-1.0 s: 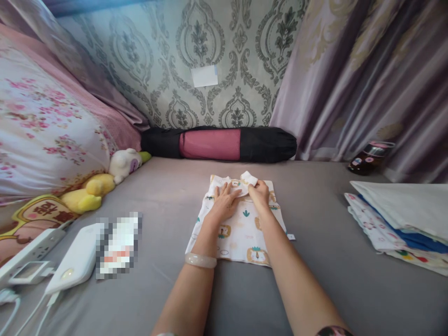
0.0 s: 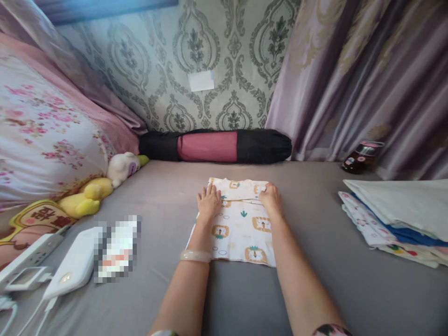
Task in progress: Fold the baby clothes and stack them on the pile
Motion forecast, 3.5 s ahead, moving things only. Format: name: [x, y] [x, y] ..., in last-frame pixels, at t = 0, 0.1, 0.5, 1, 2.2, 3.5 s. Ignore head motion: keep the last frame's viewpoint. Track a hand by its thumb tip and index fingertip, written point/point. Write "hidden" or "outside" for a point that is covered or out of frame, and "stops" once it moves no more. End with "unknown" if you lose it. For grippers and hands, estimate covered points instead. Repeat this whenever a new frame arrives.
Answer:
left hand: [219, 192]/[218, 186] [219, 192]/[218, 187] [234, 189]/[235, 182] [228, 186]/[222, 180] [225, 187]/[221, 186] [212, 190]/[213, 185]
right hand: [265, 192]/[264, 186] [265, 191]/[264, 186] [240, 191]/[235, 184] [239, 192]/[240, 184] [252, 190]/[256, 183] [224, 190]/[227, 182]

